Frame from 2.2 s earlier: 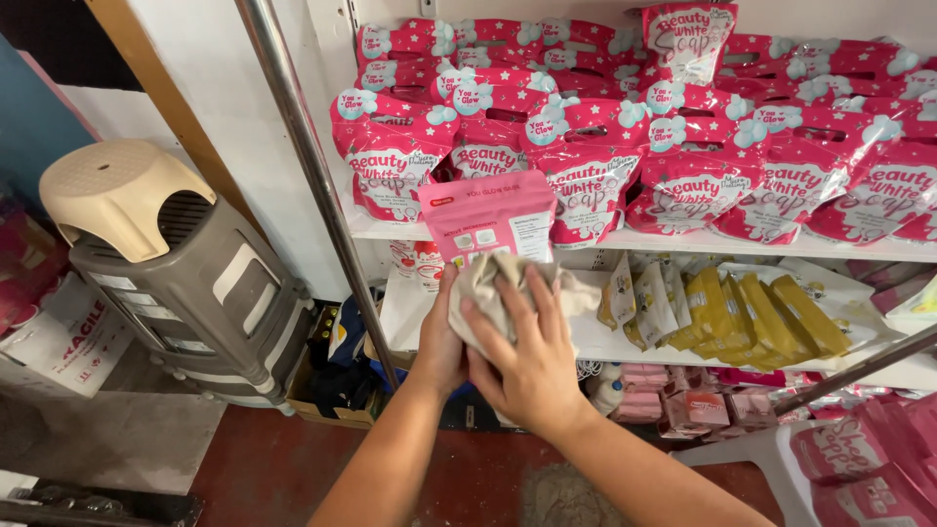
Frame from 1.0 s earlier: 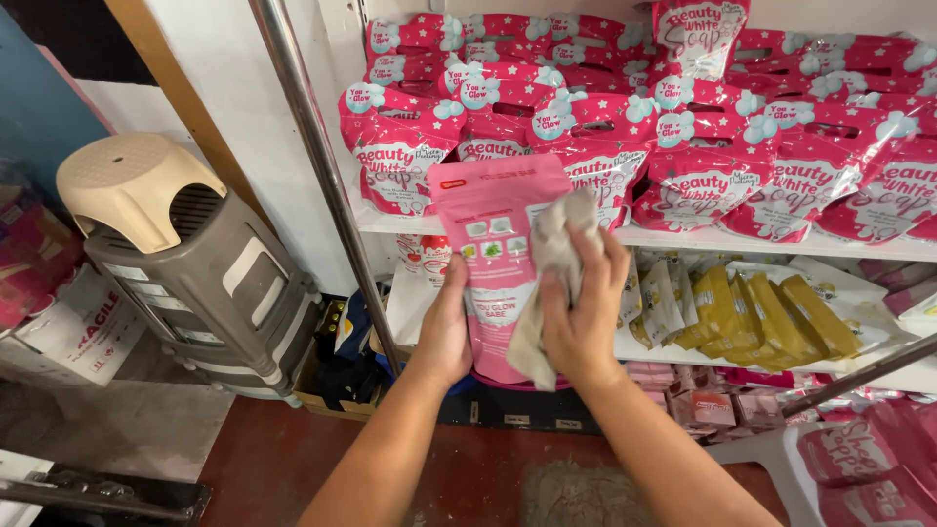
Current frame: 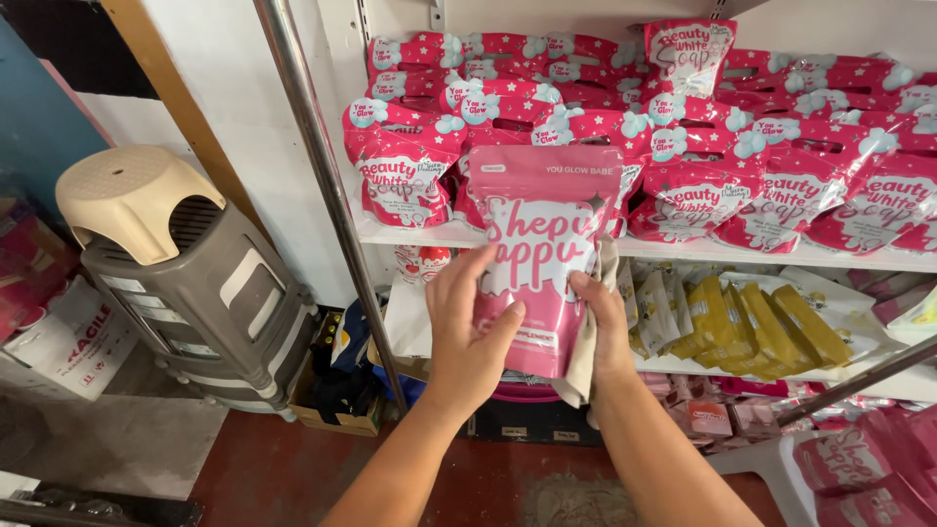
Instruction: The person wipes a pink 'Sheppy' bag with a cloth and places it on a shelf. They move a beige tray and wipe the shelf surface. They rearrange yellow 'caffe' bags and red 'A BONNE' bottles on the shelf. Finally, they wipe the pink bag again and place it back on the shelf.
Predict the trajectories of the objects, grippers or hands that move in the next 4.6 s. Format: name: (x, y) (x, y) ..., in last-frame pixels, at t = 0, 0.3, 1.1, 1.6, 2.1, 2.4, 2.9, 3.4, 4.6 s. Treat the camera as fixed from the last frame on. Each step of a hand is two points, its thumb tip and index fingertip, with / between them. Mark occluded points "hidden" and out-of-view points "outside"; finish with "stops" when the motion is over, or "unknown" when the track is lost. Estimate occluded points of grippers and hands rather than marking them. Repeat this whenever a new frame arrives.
pink Sheppy pouch: (539, 261) (528, 269) (536, 249) (525, 275) (532, 280) (549, 285) (521, 263) (496, 243) (538, 268)
beige cloth: (589, 337) (599, 319) (521, 280) (560, 267) (567, 240) (530, 260) (587, 272) (603, 296) (602, 263)
left hand: (524, 309)/(485, 249) (502, 284)/(503, 258) (511, 290)/(502, 257) (513, 295)/(499, 254) (510, 300)/(503, 259) (521, 306)/(506, 260) (489, 281)/(494, 250) (462, 262)/(463, 232) (504, 292)/(498, 247)
right hand: (580, 278)/(569, 258) (584, 281)/(572, 258) (516, 326)/(528, 265) (549, 275)/(561, 227) (551, 244)/(559, 211) (521, 257)/(529, 218) (580, 253)/(602, 220) (620, 270)/(626, 248) (604, 236)/(627, 216)

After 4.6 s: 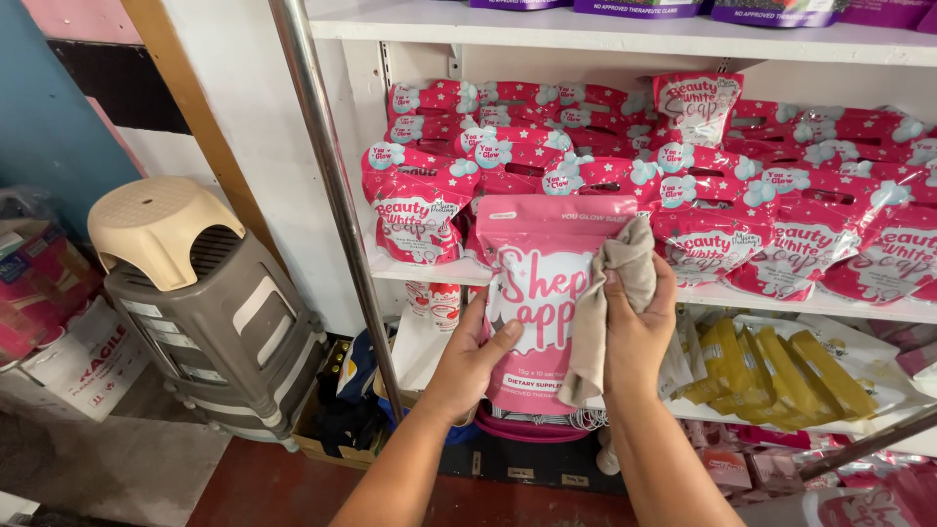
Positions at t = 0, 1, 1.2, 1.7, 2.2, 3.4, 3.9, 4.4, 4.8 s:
pink Sheppy pouch: (548, 303) (497, 262) (521, 286) (510, 262) (516, 282) (516, 287) (523, 268) (520, 266) (504, 301)
beige cloth: (609, 300) (524, 346) (560, 307) (516, 323) (554, 282) (527, 354) (518, 303) (521, 297) (542, 292)
left hand: (515, 326)/(509, 283) (478, 290)/(468, 255) (499, 306)/(488, 266) (461, 290)/(468, 264) (483, 294)/(490, 268) (478, 278)/(501, 267) (494, 299)/(496, 272) (488, 306)/(489, 277) (478, 289)/(489, 277)
right hand: (610, 274)/(632, 256) (518, 379)/(519, 332) (556, 311)/(577, 264) (498, 367)/(485, 317) (541, 292)/(541, 235) (528, 443)/(499, 429) (494, 341)/(479, 298) (482, 326)/(479, 280) (537, 283)/(555, 242)

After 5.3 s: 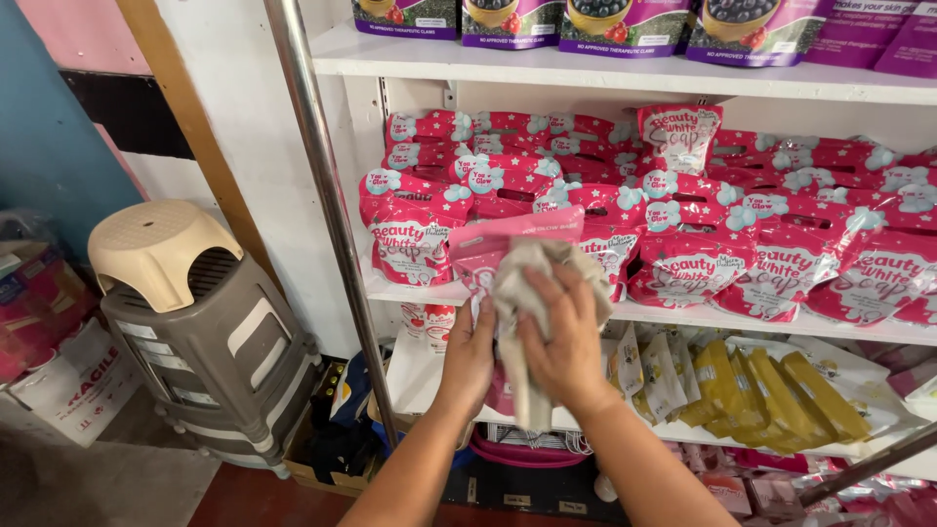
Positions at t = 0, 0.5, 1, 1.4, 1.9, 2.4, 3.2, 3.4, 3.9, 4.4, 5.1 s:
pink Sheppy pouch: (509, 300) (516, 280) (541, 273) (570, 280) (570, 283) (578, 302) (562, 316) (558, 314) (572, 284) (510, 279) (509, 263)
beige cloth: (539, 307) (537, 339) (572, 308) (624, 301) (695, 295) (558, 281) (611, 272) (648, 264) (549, 295) (604, 346) (575, 357)
left hand: (485, 304)/(497, 290) (477, 278)/(495, 271) (502, 260)/(517, 257) (529, 262)/(553, 266) (526, 262)/(546, 265) (538, 289)/(549, 278) (540, 304)/(542, 292) (522, 295)/(533, 294) (520, 288)/(537, 269) (462, 273)/(498, 274) (518, 271)/(501, 250)
right hand: (527, 314)/(536, 270) (528, 355)/(546, 315) (565, 289)/(611, 255) (626, 276)/(642, 266) (722, 267)/(733, 263) (562, 289)/(571, 234) (591, 255)/(616, 201) (648, 235)/(678, 202) (517, 333)/(521, 274) (593, 342)/(624, 313) (590, 344)/(601, 327)

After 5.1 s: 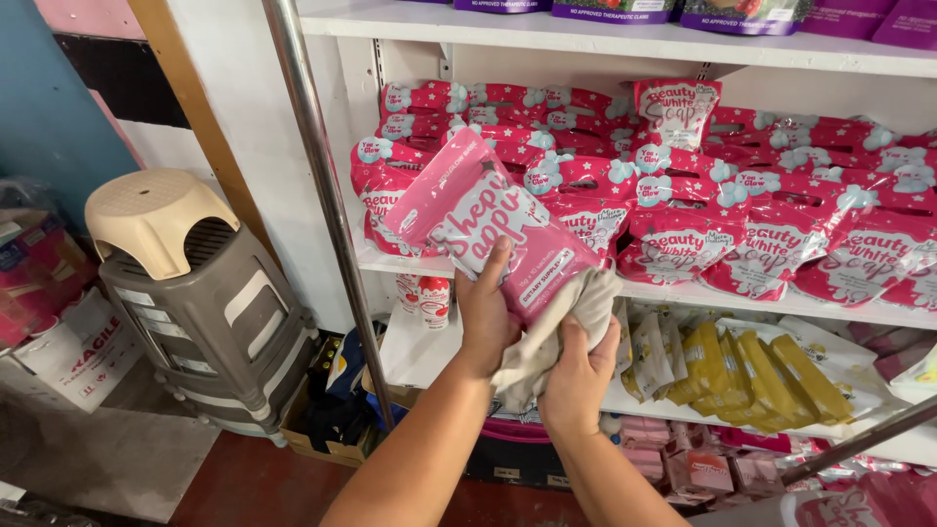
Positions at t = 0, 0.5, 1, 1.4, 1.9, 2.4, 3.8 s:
pink Sheppy pouch: (495, 234) (505, 268) (563, 333) (560, 321) (535, 329) (555, 321) (545, 357)
beige cloth: (561, 331) (619, 370) (615, 412) (577, 402) (508, 407) (556, 426) (547, 450)
left hand: (503, 242)/(487, 222) (511, 293)/(483, 253) (545, 356)/(536, 294) (538, 337)/(520, 291) (509, 357)/(506, 317) (553, 371)/(531, 314) (546, 392)/(525, 347)
right hand: (576, 318)/(589, 302) (650, 318)/(627, 313) (574, 375)/(572, 323) (555, 357)/(557, 336) (510, 364)/(517, 351) (546, 377)/(549, 361) (544, 400)/(560, 371)

